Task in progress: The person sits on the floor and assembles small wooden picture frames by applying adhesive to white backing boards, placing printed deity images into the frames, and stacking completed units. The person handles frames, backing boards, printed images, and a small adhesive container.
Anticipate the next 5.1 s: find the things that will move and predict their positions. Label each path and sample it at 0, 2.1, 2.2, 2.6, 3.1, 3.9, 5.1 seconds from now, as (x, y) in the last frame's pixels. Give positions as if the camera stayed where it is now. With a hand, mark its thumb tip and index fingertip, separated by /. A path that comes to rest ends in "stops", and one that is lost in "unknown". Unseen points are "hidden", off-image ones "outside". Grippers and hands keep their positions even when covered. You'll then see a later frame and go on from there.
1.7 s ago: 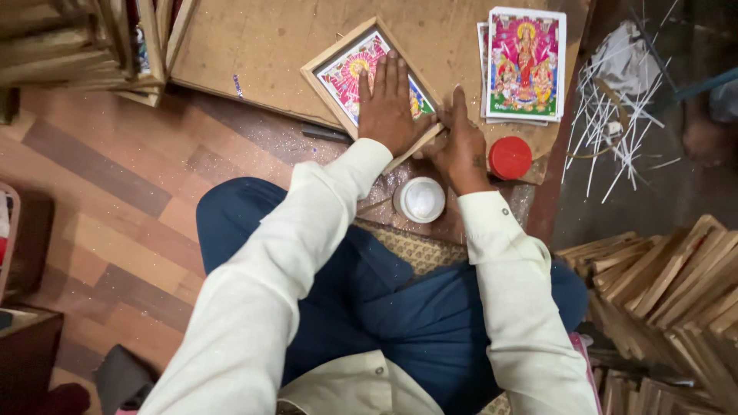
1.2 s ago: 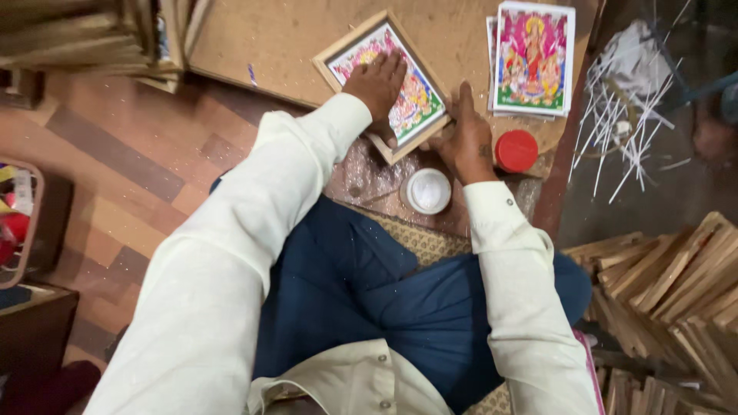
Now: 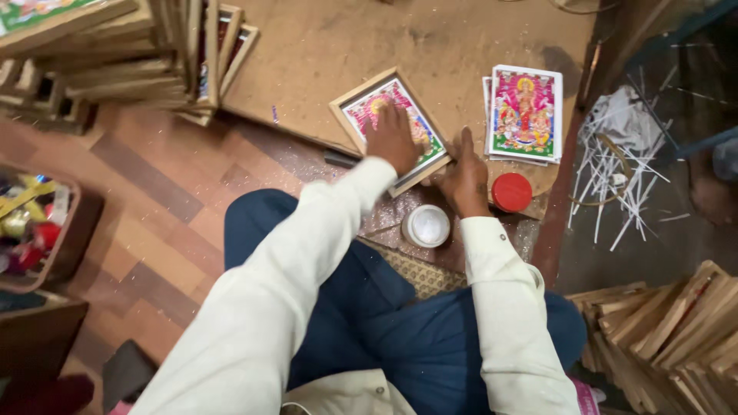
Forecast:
wooden frame with brown backing: hidden hidden (358, 16) (389, 132) (395, 130) (397, 129) (401, 126)
pink deity print: (525, 114) (522, 117) (524, 117) (523, 107) (505, 110) (399, 126) (405, 128)
right hand: (429, 172)/(468, 126) (479, 162)/(533, 127) (476, 163)/(526, 126) (515, 141)/(522, 116) (496, 152)/(506, 125) (440, 162)/(469, 134) (447, 130)/(439, 113)

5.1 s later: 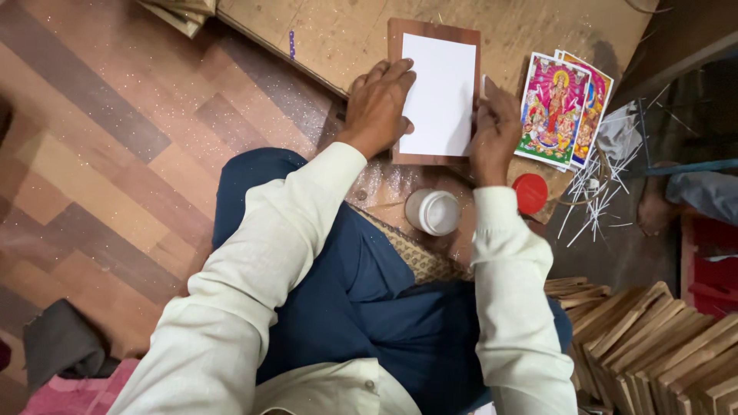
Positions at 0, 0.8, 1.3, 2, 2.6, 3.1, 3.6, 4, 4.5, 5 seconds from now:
left hand: (406, 128)/(411, 76) (409, 128)/(411, 90) (411, 126)/(413, 89) (408, 129)/(411, 80) (408, 136)/(409, 76) (402, 116)/(406, 74) stops
right hand: (481, 110)/(478, 87) (476, 71)/(473, 59) (425, 76)/(415, 43) (456, 125)/(436, 102) (480, 132)/(466, 97) (418, 171)/(413, 134) (452, 181)/(437, 143) (463, 171)/(463, 150) (479, 164)/(469, 139) (444, 180)/(441, 136)

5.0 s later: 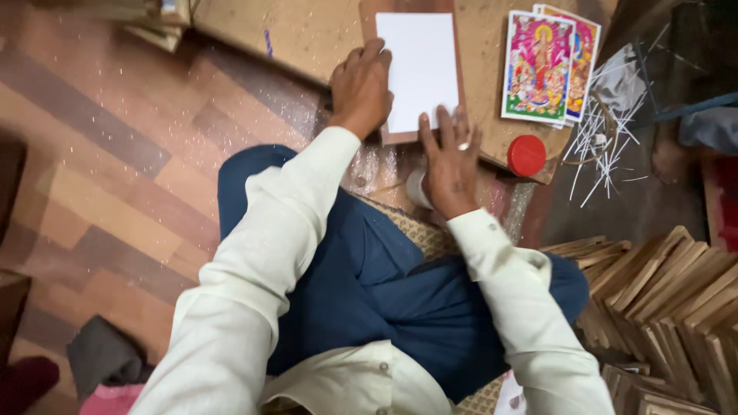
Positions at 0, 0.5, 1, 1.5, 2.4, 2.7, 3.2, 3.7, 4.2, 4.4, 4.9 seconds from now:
wooden frame with brown backing: (413, 70) (413, 56) (391, 62) (386, 65) (407, 77) stops
pink deity print: (417, 71) (519, 59) (548, 77) (435, 25) (419, 75) (411, 72) stops
left hand: (386, 94)/(386, 55) (383, 103)/(380, 102) (416, 114)/(409, 86) (350, 104)/(349, 97) (346, 90)/(339, 77) (359, 80)/(357, 60) (401, 103)/(402, 71) (402, 109)/(403, 70) (409, 118)/(405, 70) stops
right hand: (440, 154)/(429, 111) (530, 108)/(539, 104) (560, 110)/(570, 89) (479, 88)/(470, 78) (452, 108)/(452, 119) (443, 113)/(443, 122) (431, 124)/(433, 125) (470, 128)/(484, 120) (462, 137)/(497, 107) (451, 139)/(493, 104) (441, 136)/(492, 101)

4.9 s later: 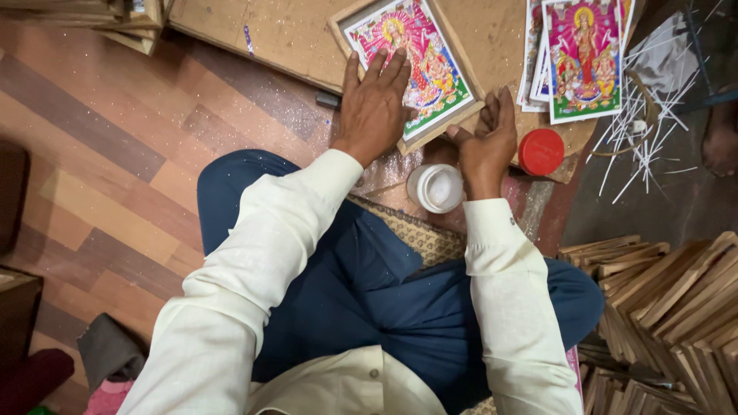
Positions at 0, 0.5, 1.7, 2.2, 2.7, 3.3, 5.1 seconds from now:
left hand: (414, 113)/(404, 62) (411, 110)/(404, 62) (364, 64)/(363, 46) (369, 68)/(364, 57) (445, 38)/outside (440, 111)/(433, 17) outside
right hand: (448, 129)/(506, 88) (414, 132)/(469, 69) (377, 62)/outside (407, 127)/(456, 41) (431, 137)/(472, 71) (445, 122)/(491, 63) (567, 63)/(608, 32)

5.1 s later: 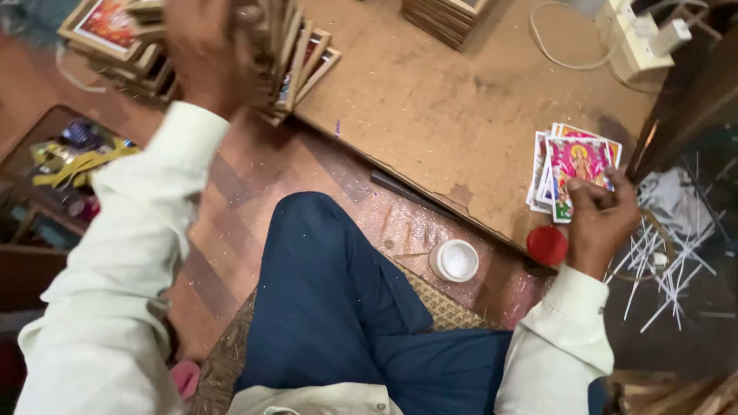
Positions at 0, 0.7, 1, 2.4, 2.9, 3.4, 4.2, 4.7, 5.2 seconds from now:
pink deity print: (580, 179) (578, 186) (581, 184) (455, 164) stops
right hand: (569, 185)/(601, 168) (584, 215)/(622, 203) (546, 230)/(594, 203) (539, 210)/(619, 206) outside outside unknown

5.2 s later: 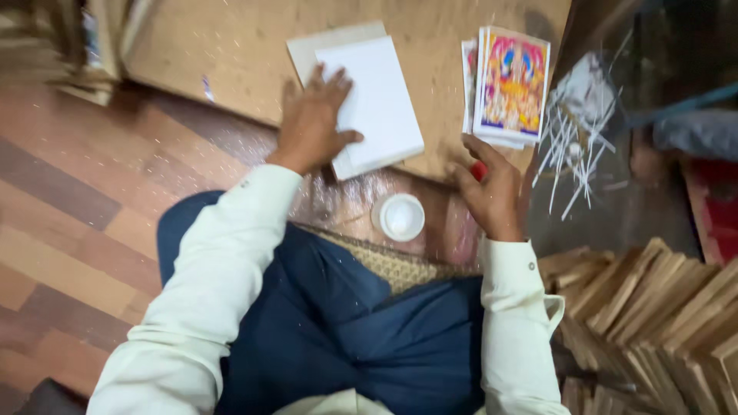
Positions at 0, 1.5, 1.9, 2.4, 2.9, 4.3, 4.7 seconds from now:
left hand: (354, 145)/(345, 88) (330, 80)/(320, 71) (354, 129)/(340, 79) (353, 132)/(338, 88) (352, 131)/(337, 93) (351, 128)/(336, 96) (347, 123)/(340, 106)
right hand: (452, 174)/(464, 145) (405, 241)/(407, 208) (426, 152)/(426, 131) (382, 118)/(382, 98) (408, 58)/(408, 40) (371, 63)/(367, 46) (390, 108)/(385, 94)

